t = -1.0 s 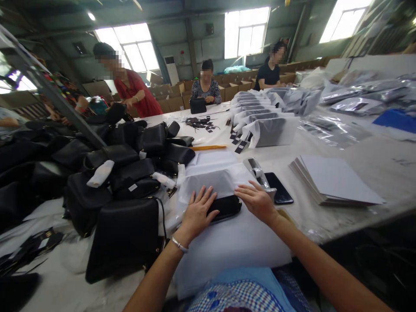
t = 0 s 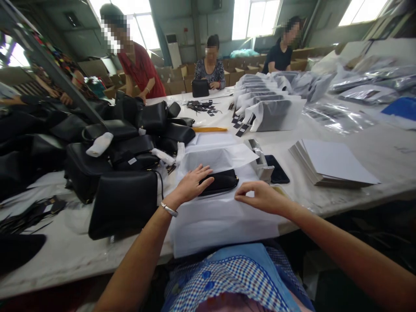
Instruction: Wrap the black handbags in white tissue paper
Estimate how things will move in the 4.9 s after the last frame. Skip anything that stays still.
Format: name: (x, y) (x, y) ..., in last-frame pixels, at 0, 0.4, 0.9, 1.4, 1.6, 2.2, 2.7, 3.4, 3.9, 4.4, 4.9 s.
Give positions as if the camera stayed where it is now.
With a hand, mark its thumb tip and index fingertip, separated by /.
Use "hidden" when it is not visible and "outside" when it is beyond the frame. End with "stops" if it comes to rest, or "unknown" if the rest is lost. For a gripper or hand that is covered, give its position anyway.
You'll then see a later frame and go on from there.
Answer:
white tissue paper sheet: (214, 178) (215, 172) (214, 170) (213, 168) (214, 168) (217, 169) stops
piece of clear tape: hidden hidden hidden hidden hidden hidden hidden (267, 180) (269, 161) (217, 150) (219, 149)
left hand: (213, 180)/(214, 172) (209, 188)/(212, 171) (203, 172)/(208, 174) (205, 164)/(204, 162) (203, 160)/(205, 154) (212, 171)/(216, 163) (213, 172)/(216, 163) unknown
right hand: (236, 197)/(236, 200) (225, 166)/(226, 169) (224, 168)/(219, 162) (223, 160)/(224, 160) (222, 157)/(224, 157) (248, 152)/(248, 146) (263, 161)/(262, 163) (271, 177)/(270, 179) (279, 164)/(269, 166) (219, 156)/(223, 155) (222, 149)/(227, 146)

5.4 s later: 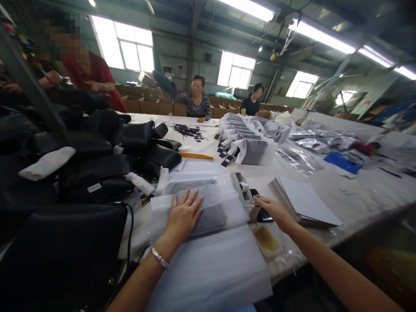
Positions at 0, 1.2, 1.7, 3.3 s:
black handbag: (198, 208) (198, 208) (198, 208) (194, 191)
white tissue paper sheet: (201, 207) (200, 207) (200, 210) (196, 188)
piece of clear tape: hidden (261, 205) (183, 190) hidden
left hand: (201, 209)/(203, 197) (196, 205)/(201, 191) (175, 197)/(180, 179) (175, 188)/(172, 176)
right hand: (253, 197)/(253, 201) (272, 208)/(262, 206) (195, 194)/(186, 190) (217, 198)/(206, 186)

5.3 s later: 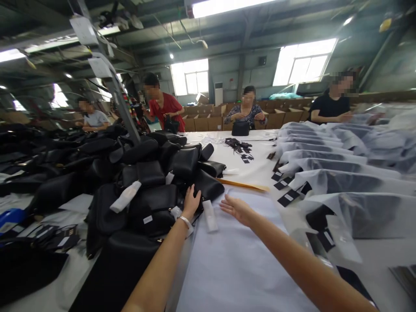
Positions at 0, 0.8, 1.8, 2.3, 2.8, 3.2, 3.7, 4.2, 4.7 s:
black handbag: (207, 186) (198, 176) (261, 310) (253, 254) (247, 255) (245, 259) (247, 264) stops
white tissue paper sheet: (234, 256) (234, 256) (234, 256) (234, 256) (234, 256) (234, 256) (234, 256) (234, 256) (241, 211)
left hand: (199, 191)/(194, 185) (178, 188)/(188, 182) outside (183, 277)/(186, 243) (182, 295)/(186, 262) (200, 290)/(205, 263) (252, 288)/(251, 255) (248, 286)/(252, 255) (247, 290)/(251, 255)
right hand: (224, 194)/(223, 197) (198, 199)/(206, 181) (295, 301)/(279, 269) (276, 253)/(270, 243) (268, 252)/(265, 242) (268, 259)/(277, 242) outside outside (247, 202)/(243, 198)

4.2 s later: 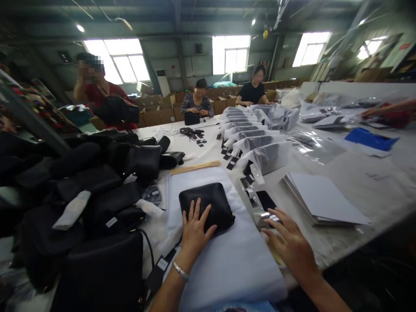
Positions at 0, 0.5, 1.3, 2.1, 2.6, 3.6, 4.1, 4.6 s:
white tissue paper sheet: (221, 243) (202, 183) (197, 182) (194, 181) (197, 188) (204, 189) (202, 191) (209, 194)
left hand: (211, 224)/(210, 205) (212, 227)/(209, 205) (212, 230)/(210, 206) (208, 225)/(205, 204) (165, 211)/(155, 194) (190, 195)/(191, 197) (186, 202)/(187, 202) (203, 207)/(205, 193)
right hand: (267, 229)/(265, 223) (204, 174)/(201, 173) (203, 172)/(202, 171) (204, 177)/(201, 175) (214, 196)/(206, 198) (214, 193)/(210, 185) (213, 193)/(209, 194) (217, 199)/(210, 200)

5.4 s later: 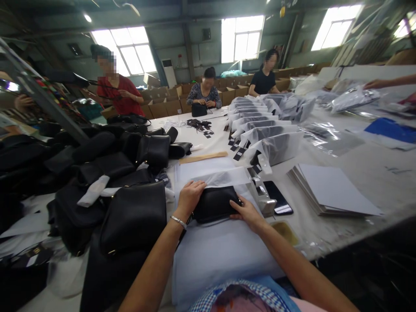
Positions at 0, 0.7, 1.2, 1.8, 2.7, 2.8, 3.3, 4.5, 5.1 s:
white tissue paper sheet: (214, 180) (218, 196) (217, 198) (221, 206) (222, 218) (222, 221) (224, 212) (219, 204) (219, 207)
left hand: (203, 188)/(209, 186) (208, 216)/(214, 211) (225, 225)/(224, 208) (224, 231)/(224, 214) (225, 231)/(222, 215) (225, 231)/(222, 213) (217, 221)/(217, 212) (209, 201)/(214, 190) (214, 211)/(223, 201)
right hand: (231, 200)/(231, 193) (247, 220)/(244, 211) (234, 228)/(228, 211) (258, 278)/(253, 272) (255, 262)/(254, 266) (254, 253)/(254, 256) (240, 208)/(239, 208) (230, 196)/(232, 196) (269, 193)/(268, 193)

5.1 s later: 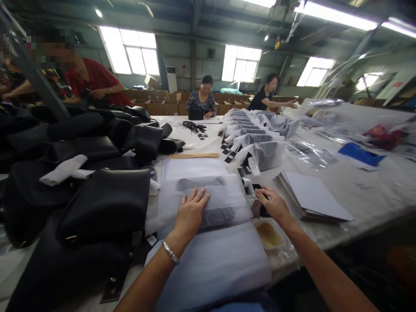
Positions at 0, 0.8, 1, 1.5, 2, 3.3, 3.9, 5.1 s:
piece of clear tape: hidden (257, 207) (259, 210) (247, 197) (215, 187) (218, 185) (218, 185) hidden
piece of clear tape: hidden hidden hidden hidden hidden (258, 208) (265, 193) (189, 187)
right hand: (257, 191)/(256, 193) (262, 209)/(260, 210) (263, 210)/(262, 213) (254, 200)/(248, 200) (217, 191)/(221, 187) (266, 204)/(262, 207) (276, 196)/(266, 195) (191, 191)/(197, 180)

